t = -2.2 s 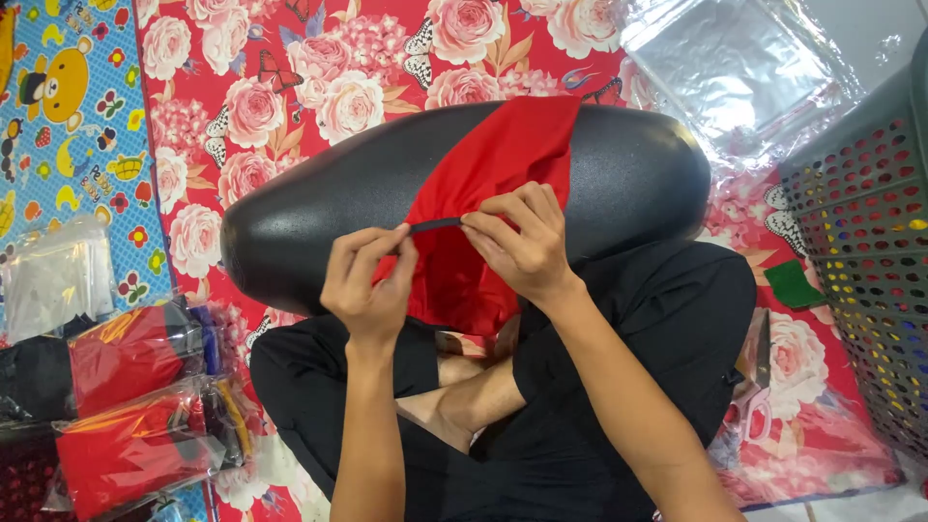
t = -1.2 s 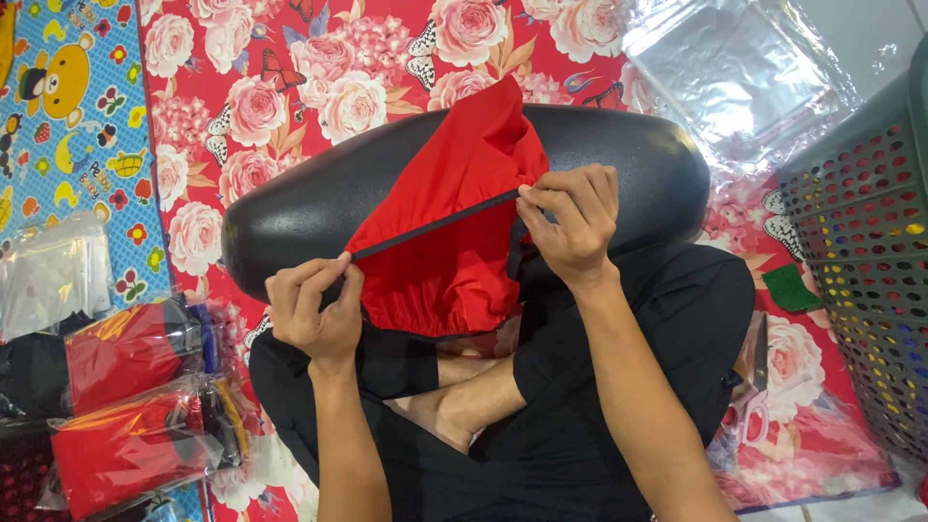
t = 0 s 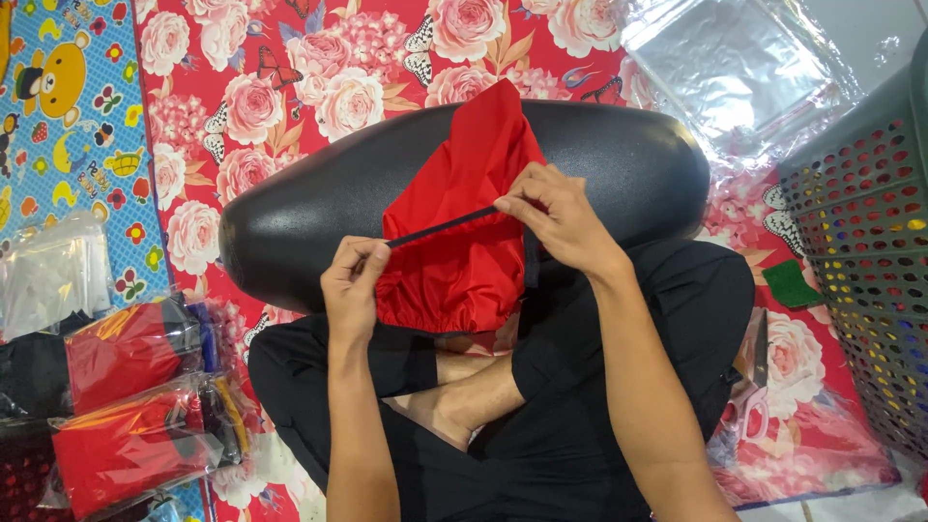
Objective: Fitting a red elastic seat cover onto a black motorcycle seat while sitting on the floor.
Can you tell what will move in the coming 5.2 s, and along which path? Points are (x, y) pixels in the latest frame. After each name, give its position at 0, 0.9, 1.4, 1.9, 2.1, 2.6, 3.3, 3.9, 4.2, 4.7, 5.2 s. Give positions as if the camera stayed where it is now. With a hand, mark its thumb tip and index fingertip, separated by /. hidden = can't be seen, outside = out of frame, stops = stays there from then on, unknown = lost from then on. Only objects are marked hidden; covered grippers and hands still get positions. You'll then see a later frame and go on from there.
red elastic seat cover: (461, 218) (462, 210) (451, 217) (466, 202) (497, 219) (474, 239) (471, 239) (467, 236) (475, 237) stops
left hand: (386, 243)/(393, 251) (424, 212)/(425, 205) (391, 213)/(388, 210) (373, 216)/(373, 213) (337, 222)/(333, 222) (334, 233)/(339, 236) (383, 244)/(382, 243) (406, 247)/(407, 235) (429, 234)/(433, 226) (400, 226)/(424, 242) (430, 250)/(430, 243)
right hand: (500, 199)/(504, 219) (493, 229)/(487, 209) (481, 230)/(480, 216) (552, 169)/(554, 158) (531, 215)/(514, 218) (503, 191)/(493, 195) (497, 186)/(491, 186) (456, 227)/(458, 228) (465, 220)/(462, 238) (462, 227)/(466, 245) (464, 223)/(459, 233)

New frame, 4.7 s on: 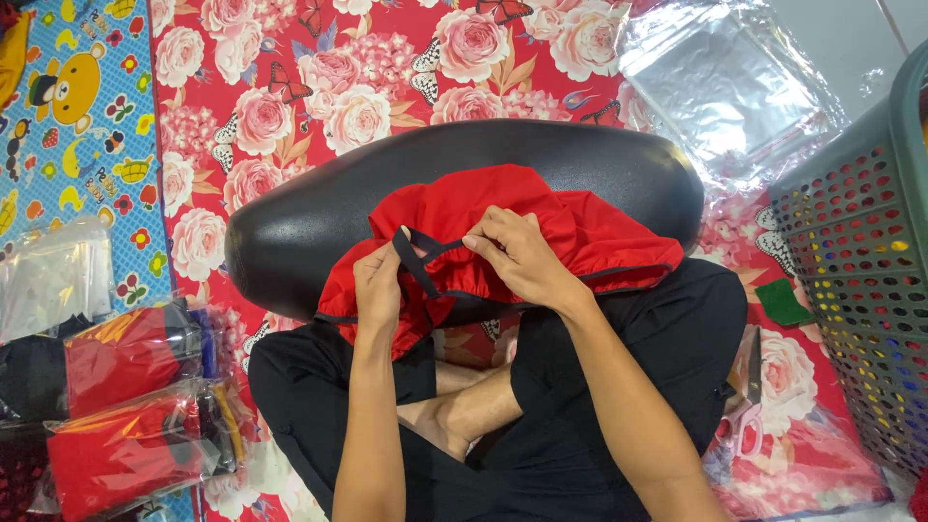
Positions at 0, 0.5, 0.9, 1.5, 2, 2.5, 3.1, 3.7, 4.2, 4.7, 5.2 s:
red elastic seat cover: (478, 246) (478, 247) (477, 247) (482, 246) (484, 252) (486, 253) (472, 272) (460, 270) stops
left hand: (405, 236)/(427, 252) (433, 260)/(434, 253) (428, 275)/(427, 248) (432, 238)/(440, 237) (379, 255)/(392, 256) (383, 248)/(391, 248) (392, 271)/(383, 294) (372, 259)/(379, 249) (439, 246)/(443, 239) (394, 245)/(400, 250) (359, 249)/(363, 256)
right hand: (466, 238)/(469, 256) (468, 234)/(463, 244) (468, 235)/(467, 233) (477, 227)/(480, 234) (502, 202)/(507, 220) (517, 199)/(521, 210) (511, 266)/(508, 274) (481, 230)/(470, 225) (474, 226)/(473, 236) (506, 199)/(505, 212) (532, 187)/(533, 190)

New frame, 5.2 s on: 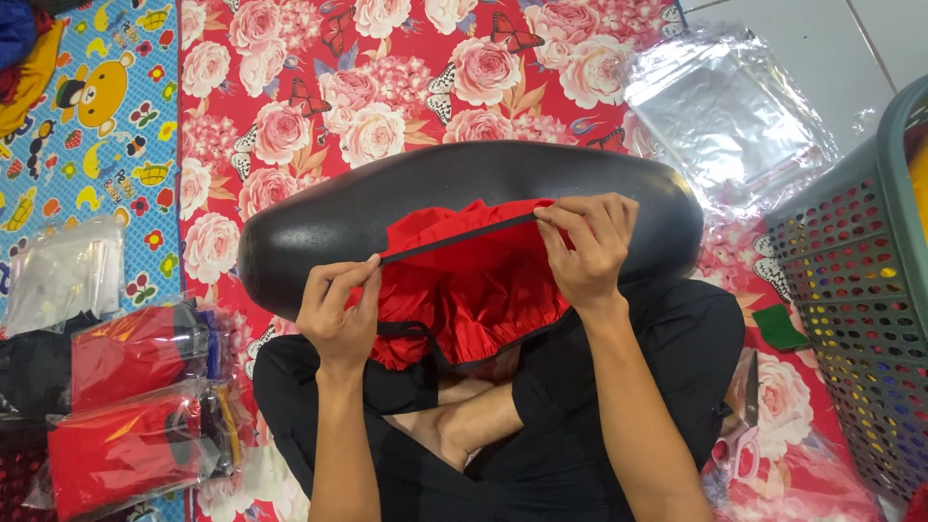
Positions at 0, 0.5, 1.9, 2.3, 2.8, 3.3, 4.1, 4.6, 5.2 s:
left hand: (372, 257)/(375, 263) (425, 267)/(425, 258) (456, 278)/(443, 259) (409, 244)/(413, 253) (372, 257)/(377, 264) (420, 262)/(420, 254) (400, 270)/(406, 279) (427, 272)/(429, 262) (458, 258)/(466, 256)
right hand: (540, 204)/(540, 207) (500, 233)/(492, 230) (486, 247)/(487, 262) (514, 223)/(515, 234) (547, 206)/(542, 213) (491, 251)/(488, 245) (523, 234)/(525, 249) (503, 256)/(500, 249) (493, 239)/(493, 251)

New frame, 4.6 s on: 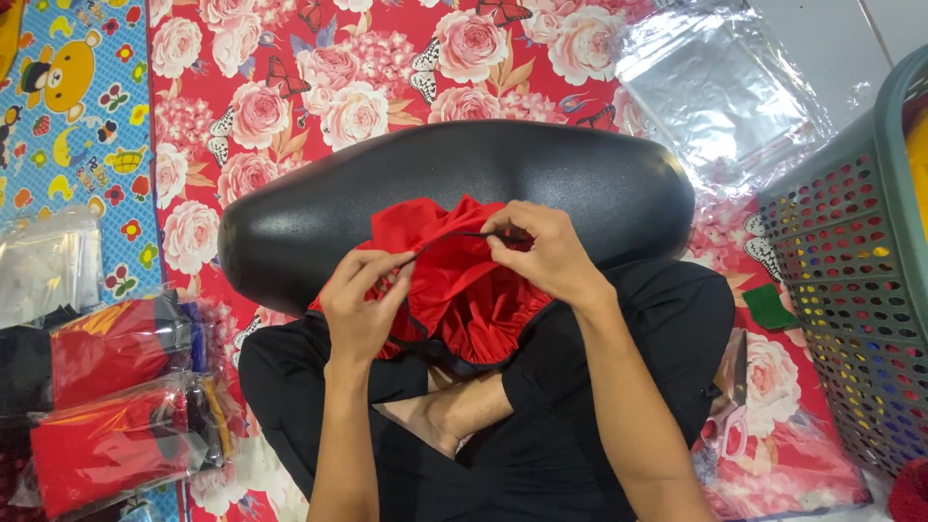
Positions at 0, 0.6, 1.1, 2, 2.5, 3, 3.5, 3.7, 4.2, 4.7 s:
left hand: (408, 260)/(410, 250) (440, 245)/(447, 243) (372, 245)/(379, 250) (417, 269)/(418, 266) (383, 259)/(389, 272) (383, 266)/(398, 264) (424, 237)/(430, 240) (394, 238)/(401, 239) (362, 251)/(370, 252) (394, 248)/(403, 238)
right hand: (487, 242)/(484, 235) (475, 224)/(476, 237) (506, 206)/(502, 212) (501, 235)/(492, 250) (526, 214)/(523, 238) (491, 217)/(486, 219) (471, 228)/(471, 235) (494, 209)/(493, 222) (533, 187)/(528, 197) (484, 223)/(485, 220)

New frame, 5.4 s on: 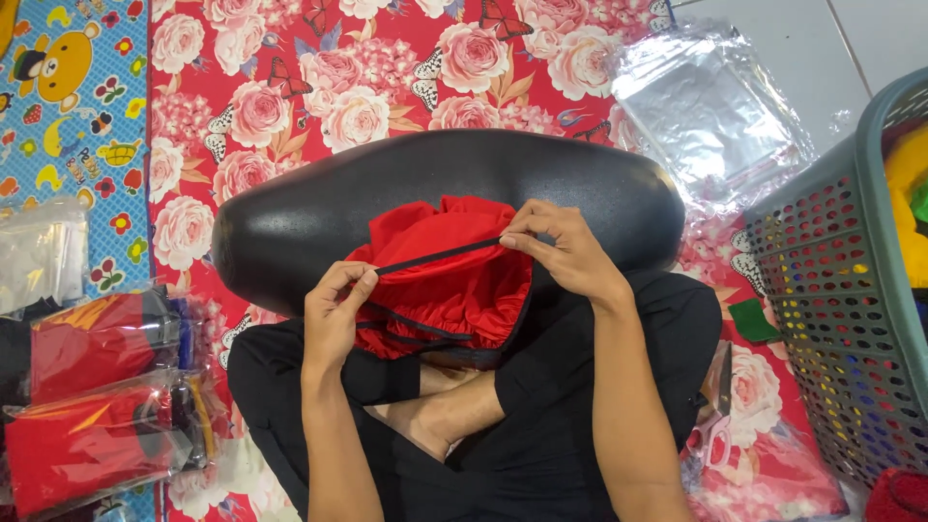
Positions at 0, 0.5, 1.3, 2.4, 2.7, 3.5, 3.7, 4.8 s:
red elastic seat cover: (444, 278) (444, 275) (440, 271) (442, 250) (447, 254) (455, 251) (455, 253) (449, 260)
left hand: (374, 271)/(380, 277) (416, 278)/(419, 272) (407, 234)/(413, 236) (368, 240)/(365, 238) (409, 234)/(413, 237) (400, 235)/(404, 245) (411, 246)/(415, 241) (398, 246)/(406, 256)
right hand: (501, 237)/(494, 246) (473, 253)/(472, 240) (472, 236)/(481, 243) (535, 196)/(534, 196) (493, 235)/(491, 226) (508, 216)/(504, 216) (498, 217)/(496, 207) (488, 246)/(492, 269)

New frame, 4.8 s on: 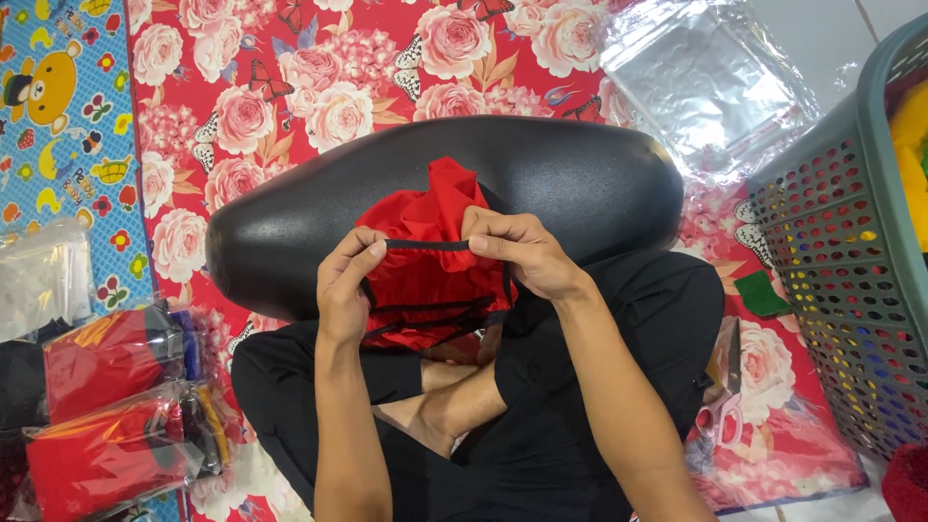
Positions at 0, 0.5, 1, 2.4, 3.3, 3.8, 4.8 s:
left hand: (380, 247)/(389, 257) (381, 253)/(383, 248) (408, 272)/(383, 234) (336, 254)/(343, 257) (340, 257)/(351, 272) (342, 257)/(353, 249) (349, 227)/(353, 228)
right hand: (469, 241)/(475, 265) (482, 198)/(476, 198) (469, 213)/(467, 222) (517, 183)/(514, 193) (499, 218)/(495, 228) (470, 221)/(465, 219) (466, 214)/(460, 220)

